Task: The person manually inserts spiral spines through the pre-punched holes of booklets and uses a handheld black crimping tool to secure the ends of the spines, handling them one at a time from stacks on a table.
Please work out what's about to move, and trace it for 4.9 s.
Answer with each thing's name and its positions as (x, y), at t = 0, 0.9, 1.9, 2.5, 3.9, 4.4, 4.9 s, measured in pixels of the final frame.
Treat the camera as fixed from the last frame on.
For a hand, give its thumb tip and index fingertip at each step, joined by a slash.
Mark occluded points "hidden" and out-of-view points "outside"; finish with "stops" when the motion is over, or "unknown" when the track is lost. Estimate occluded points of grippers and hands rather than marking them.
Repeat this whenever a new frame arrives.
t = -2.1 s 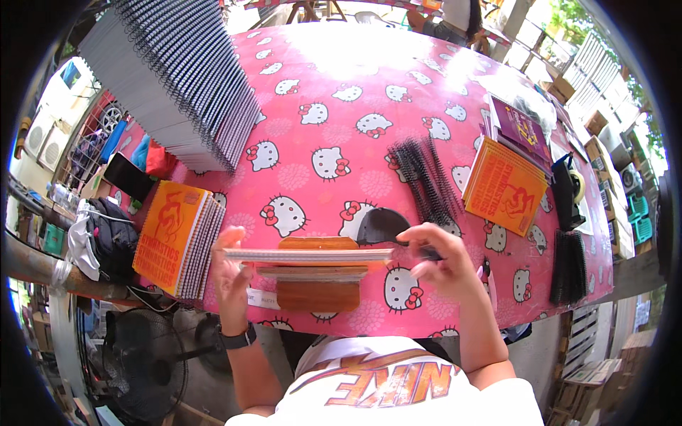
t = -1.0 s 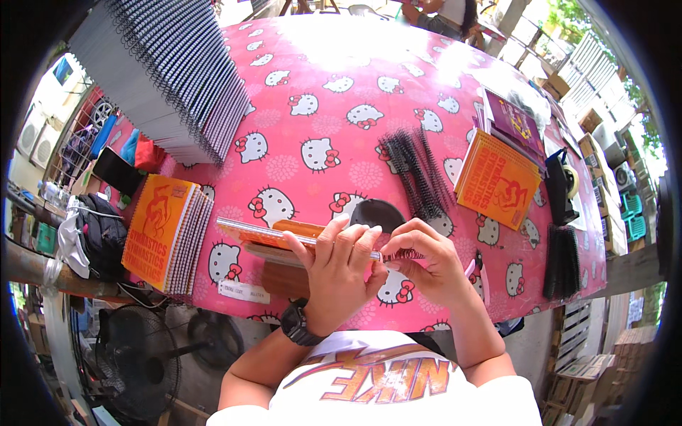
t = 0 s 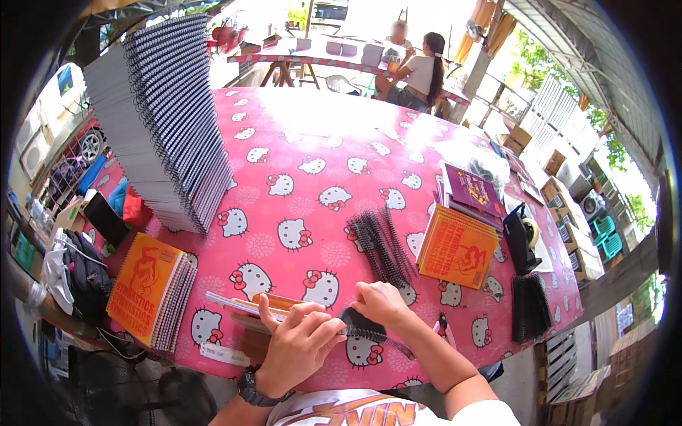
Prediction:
orange booklet: (266, 313) (267, 309) (283, 322) (274, 328) (280, 325) (277, 331) (295, 342)
black handheld tool: (360, 322) (352, 311) (327, 307) (325, 314) (293, 292) (294, 301) (317, 279)
black spiral coil: (382, 339) (381, 346) (375, 333) (355, 332) (327, 327) (320, 331) (323, 331)
left hand: (344, 334)/(339, 328) (340, 341)/(334, 332) (312, 328)/(298, 317) (290, 324)/(273, 307) (237, 301)/(231, 282) (252, 303)/(242, 281) (273, 308)/(269, 288)
right hand: (352, 304)/(360, 293) (361, 335)/(350, 303) (351, 315)/(335, 308) (325, 316)/(310, 301) (295, 304)/(277, 289) (302, 307)/(278, 290) (329, 296)/(325, 266)

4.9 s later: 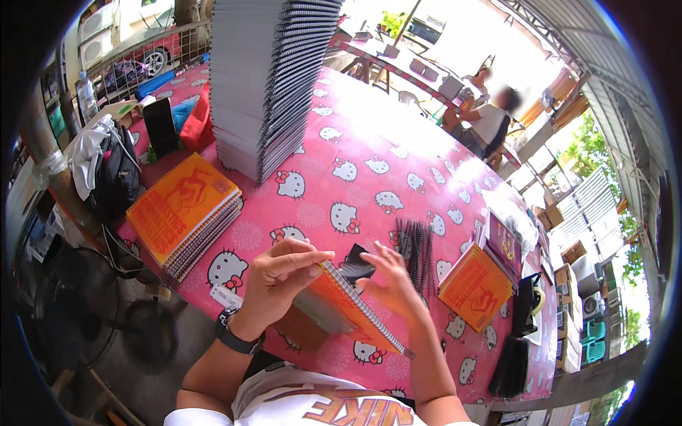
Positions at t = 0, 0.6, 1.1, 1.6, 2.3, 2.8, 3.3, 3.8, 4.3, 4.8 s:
orange booklet: (350, 307) (361, 321) (144, 205) (166, 198) (179, 210) stops
orange booklet: (475, 289) (475, 289) (475, 289) (472, 287) (390, 267) (303, 287) (311, 291) (304, 281) (299, 275) (296, 274)
black spiral coil: (364, 308) (378, 299) (160, 186) (205, 214) (201, 228) stops
black spiral coil: hidden hidden hidden hidden hidden hidden hidden (425, 299) (393, 322) (390, 320)
left hand: (321, 273)/(328, 252) (368, 299)/(371, 288) (129, 106)/(134, 110) (232, 215)/(231, 179) (318, 250)/(326, 221) (260, 246)/(261, 236) (266, 244)/(272, 233) (373, 331)/(370, 293) (365, 316)/(369, 290) (364, 316)/(368, 288)
right hand: (355, 284)/(361, 256) (369, 305)/(384, 292) (481, 270)/(486, 259) (489, 298)/(498, 298) (427, 311)/(452, 288) (362, 321)/(364, 312) (397, 252)/(403, 246) (415, 298)/(415, 273) (382, 325)/(382, 309) (379, 324)/(378, 309)

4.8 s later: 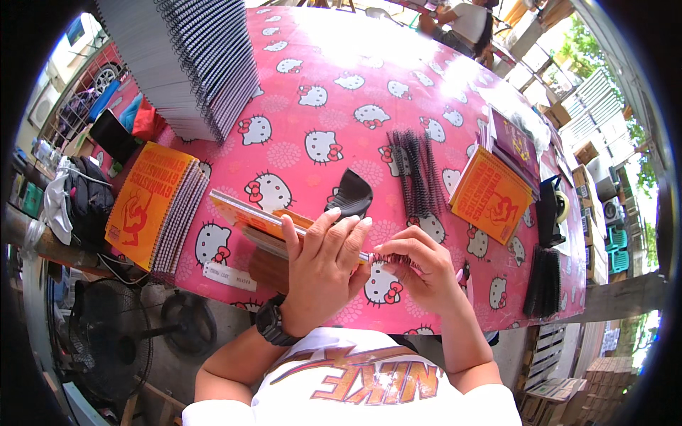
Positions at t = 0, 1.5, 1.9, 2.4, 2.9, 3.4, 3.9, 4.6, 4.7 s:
orange booklet: (279, 226) (276, 226) (271, 229) (279, 232) (275, 222) (275, 219) (292, 239) (299, 245) (305, 244)
black handheld tool: (351, 195) (332, 199) (372, 226) (375, 237) (381, 242) (381, 249) (363, 254) (338, 229) (356, 241)
black spiral coil: (396, 259) (401, 296) (406, 280) (399, 300) (393, 300) (386, 308) (385, 303) (367, 286) (366, 288)
left hand: (367, 257)/(364, 224) (360, 276)/(355, 260) (352, 277)/(345, 263) (349, 281)/(348, 265) (348, 282)/(344, 264) (346, 278)/(345, 270) (319, 269)/(312, 246) (325, 266)/(304, 202) (324, 266)/(294, 197)
right hand: (384, 264)/(378, 248) (330, 219)/(340, 190) (383, 230)/(362, 218) (407, 252)/(361, 233) (417, 257)/(366, 229) (419, 265)/(368, 236) (389, 289)/(360, 254) (352, 259)/(342, 233) (355, 261)/(342, 229)

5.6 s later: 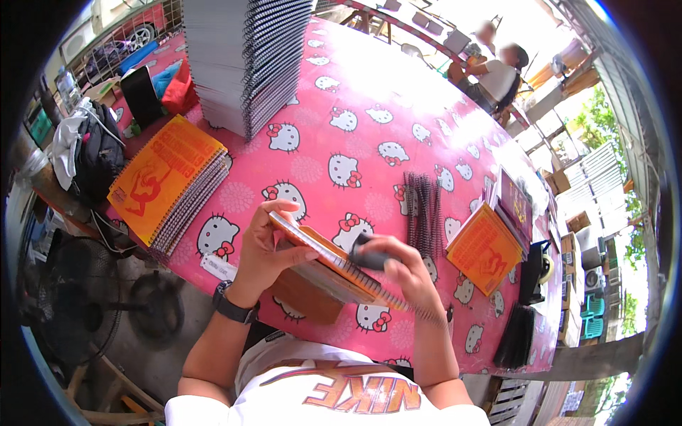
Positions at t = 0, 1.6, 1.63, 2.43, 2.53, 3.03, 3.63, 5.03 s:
black handheld tool: (369, 255) (397, 271) (385, 290) (447, 261) (420, 284) (391, 276) (355, 238) (325, 225)
black spiral coil: (375, 286) (355, 253) (354, 252) (394, 305) (393, 304) (388, 300) (380, 285) (361, 278)
left hand: (315, 255)/(294, 207) (332, 232)/(335, 234) (331, 232)/(335, 234) (342, 270)/(334, 248) (341, 275)/(333, 253) (336, 273)/(327, 251) (312, 244)/(283, 193) (285, 225)/(286, 206)
right hand: (400, 279)/(366, 259) (389, 311)/(392, 254) (382, 322)/(379, 269) (458, 300)/(430, 245) (451, 301)/(399, 266) (404, 283)/(371, 258) (373, 256)/(356, 231) (335, 226)/(324, 210)

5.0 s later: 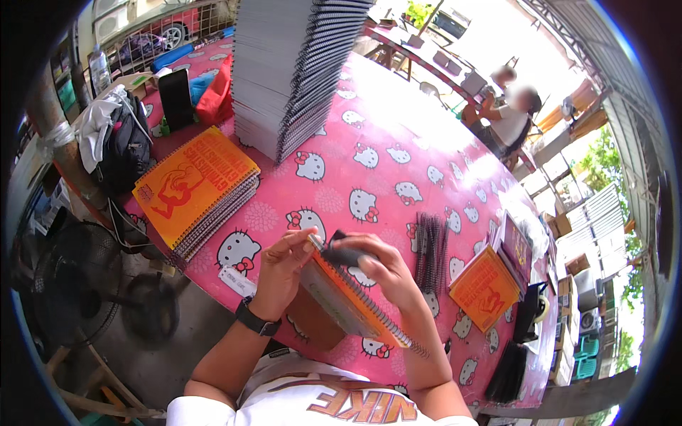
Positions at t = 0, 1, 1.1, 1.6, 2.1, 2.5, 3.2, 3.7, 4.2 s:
orange booklet: (352, 295) (381, 312) (382, 309) (371, 293) (175, 181) (182, 180) (198, 183) stops
orange booklet: (485, 290) (485, 290) (485, 290) (485, 290) (477, 287) (486, 297) (352, 289) (316, 279) (321, 284)
black handheld tool: (345, 252) (369, 258) stops
black spiral coil: (370, 305) (387, 318) (383, 316) (381, 282) (197, 200) (200, 201) (217, 203) stops
left hand: (306, 248)/(308, 230) (393, 320)/(402, 309) (395, 324)/(401, 316) (313, 245)/(312, 232) (120, 184)/(122, 191) (127, 184)/(120, 188) (314, 266)/(321, 232) (286, 240)/(290, 224) (297, 236)/(302, 231)
right hand: (355, 254)/(344, 239) (403, 324)/(419, 311) (401, 328)/(416, 317) (484, 272)/(492, 256) (494, 308)/(495, 306) (508, 314)/(510, 315) (379, 332)/(386, 324) (408, 253)/(417, 249) (428, 259)/(434, 255)

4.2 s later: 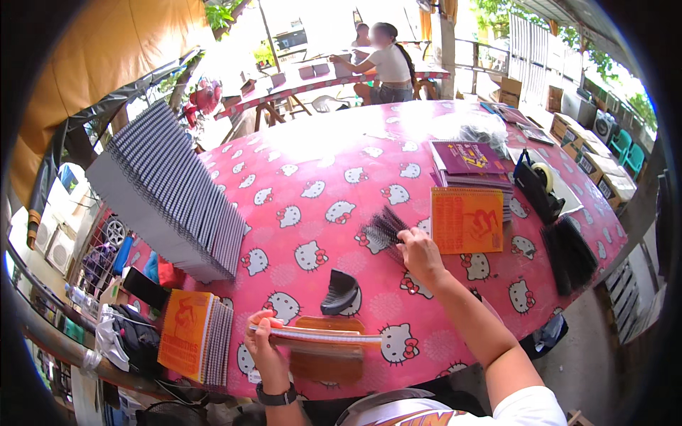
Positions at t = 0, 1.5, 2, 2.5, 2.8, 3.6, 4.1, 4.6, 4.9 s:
orange booklet: (318, 339) (307, 333) (311, 332) (297, 332) (302, 330) (305, 333) (312, 335) (311, 344) (304, 352)
black handheld tool: (340, 292) (340, 292) (340, 292) (375, 300) (404, 306) (399, 332) (375, 334) (355, 314) (343, 317)
black spiral coil: hidden (407, 330) (415, 335) (425, 349) (420, 338) (424, 345) (420, 350) (400, 345) (386, 345)
left hand: (266, 321)/(268, 315) (372, 338)/(368, 330) (384, 342)/(380, 334) (382, 341)/(378, 336) (387, 341)/(381, 336) (363, 344)/(350, 335) (340, 340)/(326, 329) (343, 342)/(323, 316) (341, 341)/(305, 304)
right hand: (399, 246)/(402, 237) (402, 337)/(396, 329) (367, 301)/(356, 274) (377, 316)/(370, 282) (420, 313)/(394, 295) (427, 322)/(387, 322) (390, 326)/(375, 316) (363, 317)/(359, 308) (360, 314)/(341, 311)

